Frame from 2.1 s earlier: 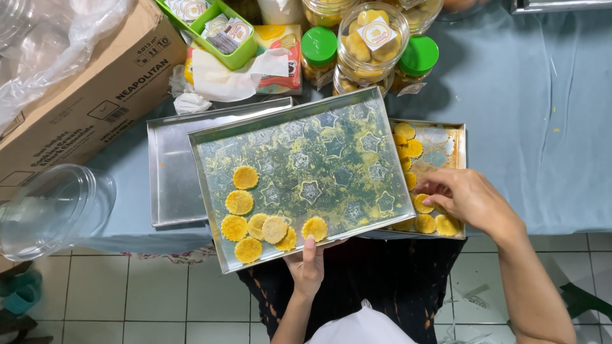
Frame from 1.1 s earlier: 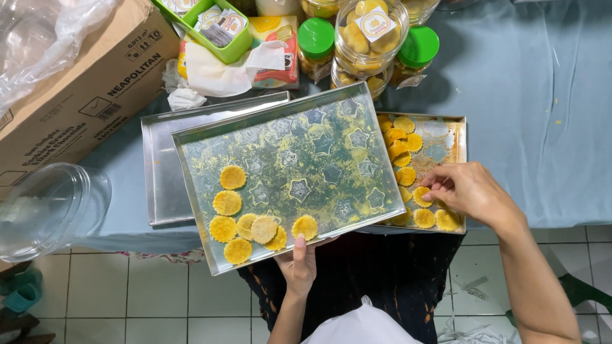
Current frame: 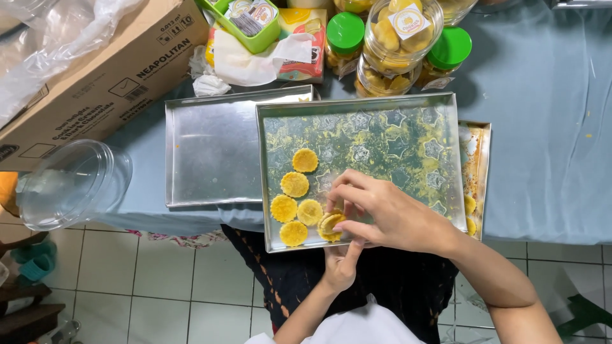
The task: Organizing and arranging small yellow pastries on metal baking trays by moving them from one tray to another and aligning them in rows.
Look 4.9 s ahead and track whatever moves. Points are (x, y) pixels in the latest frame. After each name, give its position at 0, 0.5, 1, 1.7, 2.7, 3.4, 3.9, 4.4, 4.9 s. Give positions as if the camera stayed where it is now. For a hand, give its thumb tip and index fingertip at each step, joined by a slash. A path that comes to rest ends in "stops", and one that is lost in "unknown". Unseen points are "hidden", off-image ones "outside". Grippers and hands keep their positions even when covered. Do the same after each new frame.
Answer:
crumb-covered metal baking tray: (361, 172) (313, 176) (292, 173) (283, 172) (290, 171) (333, 168) (360, 178) (287, 171) (304, 171)
round fluted yellow pastry: (305, 161) (257, 171) (240, 172) (232, 172) (236, 169) (278, 160) (326, 173) (464, 160) (441, 159)
round fluted yellow pastry: (295, 184) (250, 196) (235, 196) (228, 197) (231, 193) (267, 185) (296, 187) (235, 195) (248, 193)
round fluted yellow pastry: (284, 208) (243, 221) (228, 222) (222, 223) (225, 219) (257, 210) (282, 209) (227, 221) (239, 218)
round fluted yellow pastry: (294, 233) (256, 245) (243, 245) (237, 246) (239, 242) (269, 235) (290, 236) (242, 244) (252, 241)
round fluted yellow pastry: (310, 212) (269, 221) (255, 221) (248, 221) (252, 217) (284, 212) (308, 215) (254, 219) (265, 217)
pale round fluted pastry: (331, 226) (465, 174) (444, 176) (444, 176) (443, 177) hidden hidden (438, 180) (438, 180)
round fluted yellow pastry: (330, 234) (293, 234) (279, 233) (273, 232) (276, 229) (306, 228) (327, 232) (278, 230) (288, 229)
round fluted yellow pastry: (335, 224) (469, 178) (469, 176) (466, 183) hidden hidden hidden (465, 184) (465, 184)
left hand: (359, 238)/(341, 208) (323, 240)/(298, 216) (307, 236)/(272, 217) (300, 235)/(266, 217) (303, 233)/(266, 215) (335, 235)/(321, 215) (357, 244)/(353, 223) (304, 232)/(273, 216) (317, 235)/(281, 215)
right hand: (334, 226)/(332, 215) (473, 183)/(475, 168) (473, 178)/(473, 169) (451, 175)/(451, 160) (449, 190)/(442, 166) (408, 164)/(409, 156) (330, 175)/(332, 163) (473, 155)/(472, 150) (441, 164)/(448, 151)

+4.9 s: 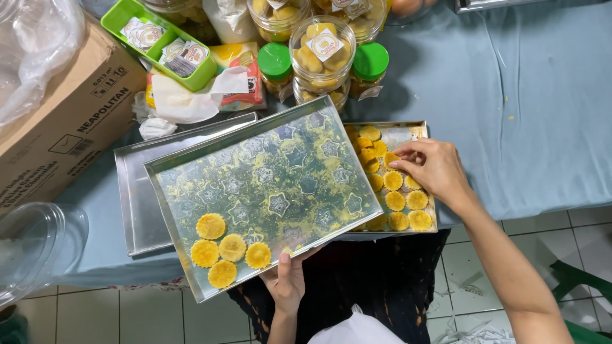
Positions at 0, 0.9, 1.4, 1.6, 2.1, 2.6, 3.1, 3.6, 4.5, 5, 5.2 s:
crumb-covered metal baking tray: (265, 195) (262, 198) (268, 195) (271, 195) (312, 185) (292, 195) (262, 200) (262, 200) (323, 187) (328, 193) (284, 199)
round fluted yellow pastry: (210, 226) (208, 227) (213, 225) (216, 223) (252, 210) (236, 222) (212, 228) (212, 229) (266, 208) (312, 203) (413, 125)
round fluted yellow pastry: (205, 253) (201, 254) (206, 251) (208, 250) (242, 235) (225, 248) (203, 255) (202, 255) (253, 232) (259, 234) (220, 250)
round fluted yellow pastry: (222, 274) (219, 276) (222, 273) (225, 271) (256, 260) (240, 271) (221, 278) (220, 277) (266, 257) (270, 261) (236, 274)
round fluted yellow pastry: (232, 247) (229, 249) (234, 246) (236, 245) (269, 235) (252, 245) (230, 250) (230, 250) (280, 233) (292, 243) (256, 252)
round fluted yellow pastry: (257, 255) (254, 257) (259, 256) (261, 255) (278, 253) (373, 180) (410, 159) (409, 162) hidden hidden (408, 164)
left hand: (287, 255)/(248, 243) (282, 257)/(241, 246) (289, 257)/(251, 243) (290, 257)/(260, 240) (320, 253)/(313, 234) (307, 261)/(291, 243) (287, 260)/(251, 249) (286, 260)/(250, 248) (332, 253)/(315, 229) (334, 258)/(326, 233) (300, 259)/(278, 239)
right hand: (390, 166)/(394, 153) (394, 157)/(388, 155) (385, 168)/(385, 151) (383, 166)/(382, 148) (290, 256)/(277, 235) (388, 181)/(386, 171) (416, 156)/(414, 144) (406, 170)/(399, 160) (307, 223)/(281, 207) (321, 203)/(314, 198) (425, 120)/(422, 114)

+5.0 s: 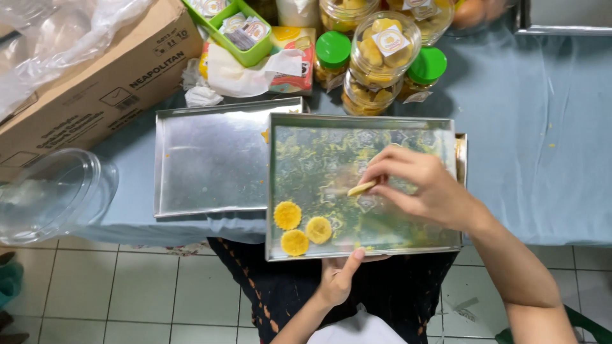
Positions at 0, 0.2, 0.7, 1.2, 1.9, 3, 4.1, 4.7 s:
crumb-covered metal baking tray: (362, 186) (314, 186) (289, 181) (294, 182) (355, 186) (286, 181) (348, 188) (282, 185)
round fluted yellow pastry: (361, 188) (473, 128) (438, 150) (425, 150) stops
round fluted yellow pastry: (288, 215) (245, 225) (226, 227) (230, 227) (285, 216) (227, 231) (280, 224) (457, 129)
round fluted yellow pastry: (295, 243) (257, 250) (241, 251) (245, 251) (294, 243) (243, 255) (292, 251) (245, 256)
round fluted yellow pastry: (318, 229) (279, 233) (262, 232) (266, 232) (320, 227) (444, 154) hidden (448, 151)
left hand: (360, 251)/(353, 225) (322, 247)/(302, 224) (304, 242)/(269, 222) (309, 244)/(271, 224) (357, 249)/(355, 231) (305, 246)/(267, 234) (355, 253)/(342, 226) (305, 247)/(280, 234)
right hand: (370, 190)/(364, 183) (484, 126)/(483, 119) (445, 145)/(440, 143) (436, 140)/(436, 132) (332, 235)/(316, 208) (439, 153)/(442, 145) (311, 229)/(297, 209) (460, 131)/(467, 121)

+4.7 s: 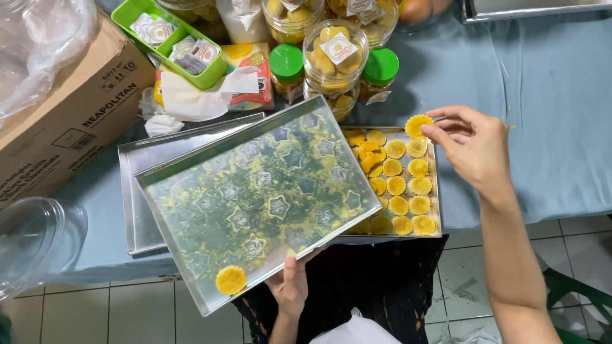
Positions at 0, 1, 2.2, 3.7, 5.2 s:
crumb-covered metal baking tray: (259, 202) (279, 196) (248, 203) (386, 200) outside
round fluted yellow pastry: (419, 126) (389, 137) (387, 145) stops
round fluted yellow pastry: (230, 280) (244, 271) (411, 164) hidden (406, 172)
left hand: (291, 260)/(263, 251) (306, 256)/(266, 243) (285, 262)/(257, 251) (209, 255)/(214, 190) (344, 233)/(356, 226)
right hand: (422, 127)/(427, 117) (392, 136)/(391, 134) (414, 162)/(412, 155) (505, 203)/(475, 188) outside/(608, 20)

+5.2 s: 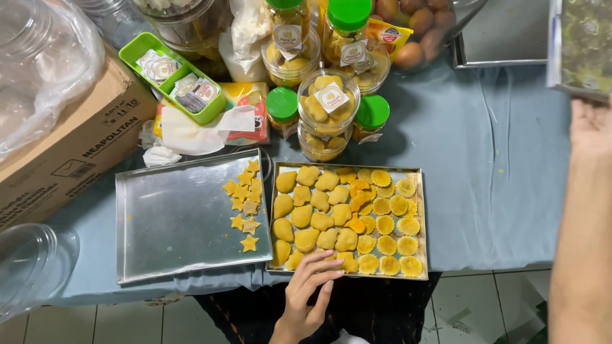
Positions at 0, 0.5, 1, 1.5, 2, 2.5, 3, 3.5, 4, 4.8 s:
crumb-covered metal baking tray: (585, 46) (549, 34) (532, 76) stops
round fluted yellow pastry: (410, 208) (410, 208) (410, 208) (410, 208) (410, 208) (410, 208) (411, 185) stops
round fluted yellow pastry: (408, 226) (408, 226) (408, 226) (408, 226) (408, 226) (408, 226) (408, 226) (409, 219) (390, 189) (392, 190)
round fluted yellow pastry: hidden hidden hidden hidden hidden hidden (408, 236) (408, 236) (408, 236) (407, 208)
left hand: (331, 281)/(343, 273) (341, 280)/(352, 276) (361, 281)/(365, 274) (375, 251)/(378, 238) (361, 241)/(365, 239) (378, 213)/(377, 205) (381, 207)/(382, 199) (384, 222)/(380, 206) (383, 220)/(378, 212) (378, 205)/(378, 202)
right hand: outside/(595, 73) (506, 38)/(500, 25) (452, 151)/(447, 167) (411, 221)/(408, 207) (408, 204)/(404, 187) (399, 200)/(398, 191) (408, 201)/(409, 190) (405, 228)/(407, 211) (394, 185)/(396, 177) (406, 211)/(409, 199)

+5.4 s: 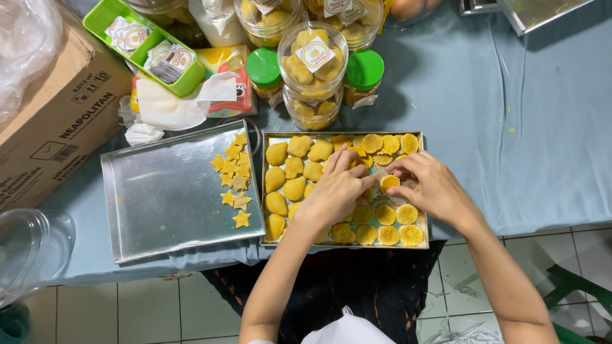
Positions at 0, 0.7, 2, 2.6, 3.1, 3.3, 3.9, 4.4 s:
pale round fluted pastry: (390, 183) (388, 163) (388, 163) (388, 163) (388, 163) (388, 163) hidden hidden
round fluted yellow pastry: (388, 235) (388, 235) (388, 235) (388, 235) (388, 236) (390, 217) (390, 200) (390, 200)
round fluted yellow pastry: (411, 235) (411, 235) (411, 235) (409, 225) (407, 190) stops
left hand: (365, 204)/(370, 185) (372, 181)/(373, 172) (377, 204)/(373, 199) (370, 241)/(364, 222) (362, 207)/(367, 199) (368, 209)/(370, 199) (370, 205)/(372, 188) (372, 207)/(375, 183)
right hand: (389, 193)/(388, 169) (403, 224)/(405, 204) (388, 193)/(389, 179) (405, 240)/(402, 219) (388, 243)/(390, 223) (387, 229)/(388, 212) (389, 169)/(390, 158) (395, 163)/(390, 149)

